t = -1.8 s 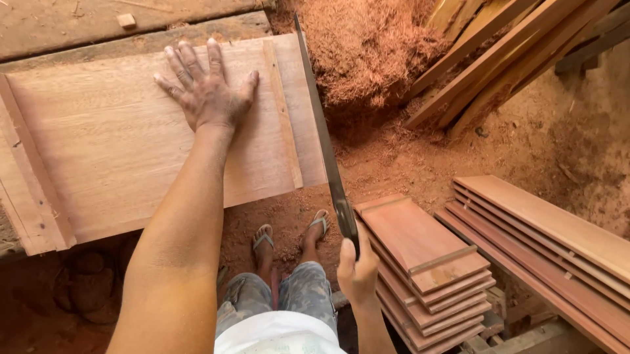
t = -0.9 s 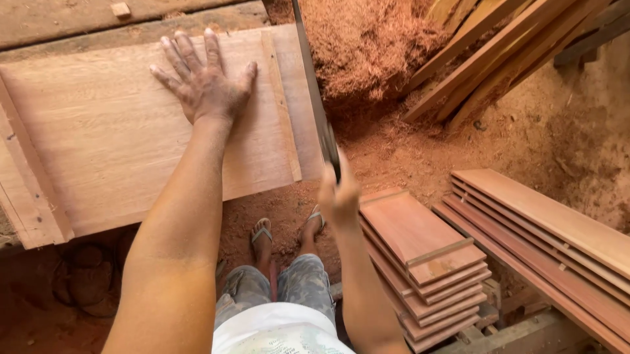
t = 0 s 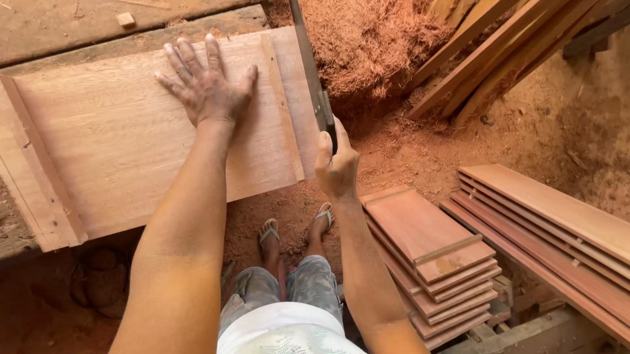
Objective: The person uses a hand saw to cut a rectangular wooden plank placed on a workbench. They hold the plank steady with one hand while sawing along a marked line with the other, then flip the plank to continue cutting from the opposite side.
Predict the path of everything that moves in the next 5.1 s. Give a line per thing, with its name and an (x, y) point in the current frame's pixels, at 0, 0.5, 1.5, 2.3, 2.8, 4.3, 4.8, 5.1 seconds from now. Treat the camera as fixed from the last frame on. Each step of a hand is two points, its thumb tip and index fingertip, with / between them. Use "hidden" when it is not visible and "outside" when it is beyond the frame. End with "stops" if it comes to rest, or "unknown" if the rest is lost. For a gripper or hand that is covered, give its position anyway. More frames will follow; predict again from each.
hand saw with black handle: (309, 64) (326, 152) (317, 96) (328, 169) (340, 210) (325, 148) (322, 125) (340, 208)
wide wooden plank with two battens: (162, 136) (162, 139) (169, 144) (152, 136) (150, 130) (156, 127) (159, 126) (154, 123)
left hand: (255, 71)/(206, 40) (255, 70)/(206, 38) (256, 71)/(209, 38) (235, 100)/(218, 64) (230, 92)/(214, 55) (264, 85)/(215, 50) stops
right hand: (327, 136)/(331, 118) (347, 228)/(348, 207) (335, 162)/(337, 144) (348, 243)/(349, 222) (359, 285)/(364, 261) (342, 220)/(345, 198) (338, 197)/(338, 176) (359, 284)/(360, 260)

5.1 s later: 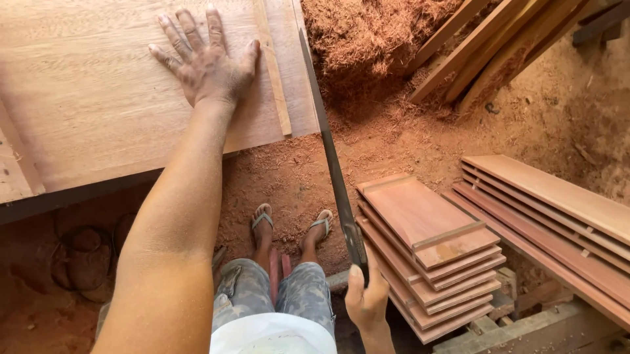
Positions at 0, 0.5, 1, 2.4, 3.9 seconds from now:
hand saw with black handle: (337, 177) (336, 173) (330, 152) (324, 121) (321, 78)
wide wooden plank with two battens: (144, 77) (145, 79) (145, 80) (153, 82) (161, 82)
left hand: (260, 42)/(209, 6) (259, 42)/(207, 6) (247, 45)/(207, 6) (262, 45)/(210, 9) (267, 45)/(217, 7)
right hand: (355, 258)/(357, 233) (355, 252)/(360, 226) (348, 237)/(354, 212) (339, 199)/(344, 177) (334, 143)/(336, 123)

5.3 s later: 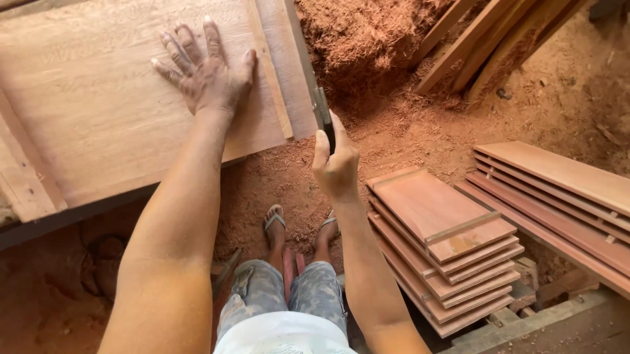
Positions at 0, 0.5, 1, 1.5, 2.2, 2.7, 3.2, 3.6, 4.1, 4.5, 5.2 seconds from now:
hand saw with black handle: (306, 64) (300, 60) (303, 51) (301, 50) (320, 123) (305, 70) (337, 170) (305, 80) (319, 120) (303, 66) (303, 56)
wide wooden plank with two battens: (151, 93) (142, 92) (138, 97) (138, 94) (140, 92) (149, 100) (147, 96) (146, 93) (143, 97) (137, 87) (128, 95)
left hand: (253, 53)/(201, 21) (254, 54)/(203, 17) (240, 50)/(183, 8) (234, 41)/(167, 10) (232, 37)/(162, 6) (237, 44)/(170, 14) (237, 39)/(173, 12) (237, 41)/(175, 17) (237, 39)/(167, 7) (233, 39)/(164, 4) (235, 36)/outside
right hand: (324, 137)/(328, 116) (317, 134)/(322, 112) (326, 130)/(333, 110) (326, 131)/(333, 110) (343, 209)/(347, 185) (325, 134)/(329, 113) (358, 246)/(362, 222) (325, 141)/(330, 120) (341, 196)/(342, 177) (325, 142)/(329, 121) (326, 147)/(325, 124)

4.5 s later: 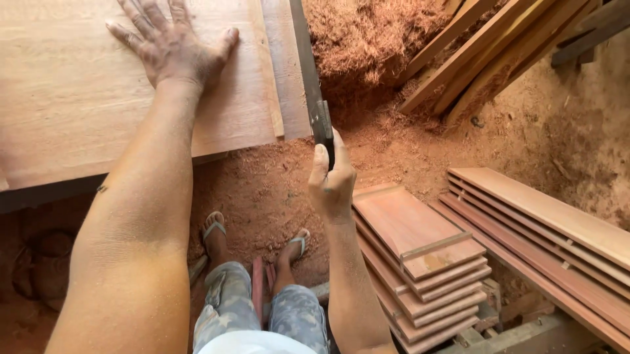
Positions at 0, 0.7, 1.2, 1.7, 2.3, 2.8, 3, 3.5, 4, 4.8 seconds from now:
hand saw with black handle: (309, 71) (311, 61) (325, 165) (313, 43) outside (304, 35) outside (306, 43) (331, 163) (334, 182)
wide wooden plank with two battens: (126, 69) (115, 75) (123, 76) (130, 71) (130, 72) (120, 70) (131, 80) (121, 85) (131, 68) (134, 71)
right hand: (324, 150)/(329, 129) (325, 155)/(325, 132) (336, 256)/(346, 229) (323, 130)/(323, 108) (312, 67)/(319, 48) (322, 120)/(324, 100) (314, 48)/(312, 37) (319, 133)/(321, 113) (344, 261)/(351, 236) (348, 267)/(355, 243)

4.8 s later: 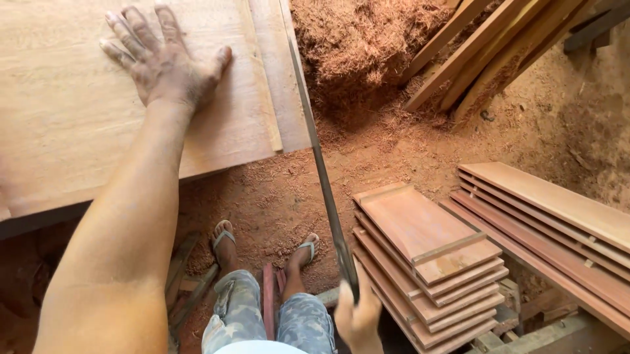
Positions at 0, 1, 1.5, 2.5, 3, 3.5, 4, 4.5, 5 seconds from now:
hand saw with black handle: (326, 187) (312, 123) (306, 122) (318, 149) (311, 136) (304, 77) (333, 154) (312, 162) outside
wide wooden plank with two battens: (130, 95) (134, 99) (123, 92) (121, 97) (117, 98) (115, 95) (118, 89) (112, 91) (95, 88)
right hand: (343, 269)/(350, 245) (329, 200)/(333, 179) (326, 208)/(328, 185) (338, 227)/(341, 200) (330, 211)/(334, 183) (322, 167)/(318, 157) (354, 261)/(355, 242) (337, 247)/(344, 221) (312, 56)/(310, 41)

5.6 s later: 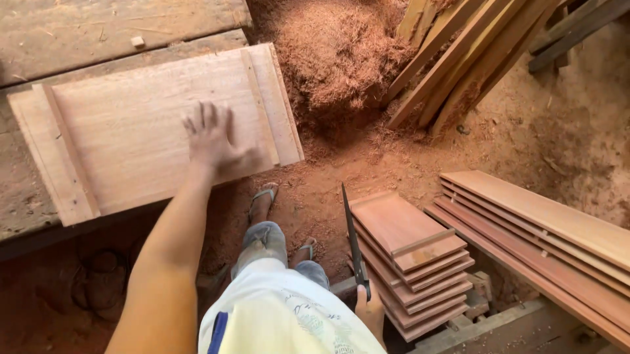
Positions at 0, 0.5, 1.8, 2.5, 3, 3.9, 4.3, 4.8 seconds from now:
hand saw with black handle: (354, 246) (346, 230) (379, 256) (374, 252) (372, 250) (352, 251) (352, 243) (351, 244)
wide wooden plank with two battens: (162, 133) (164, 145) (151, 163) (142, 145) (135, 138) (190, 155) (198, 144) (205, 145)
left hand: (255, 152)/(223, 110) (207, 184)/(207, 153) (182, 181)/(203, 155) (176, 155)/(129, 158) (163, 94)/(115, 115) (253, 218)/(257, 167) (224, 195)/(251, 159) (241, 192)/(264, 161)
right hand: (362, 286)/(363, 281) (373, 273)/(372, 279) (387, 290)/(391, 282) unknown

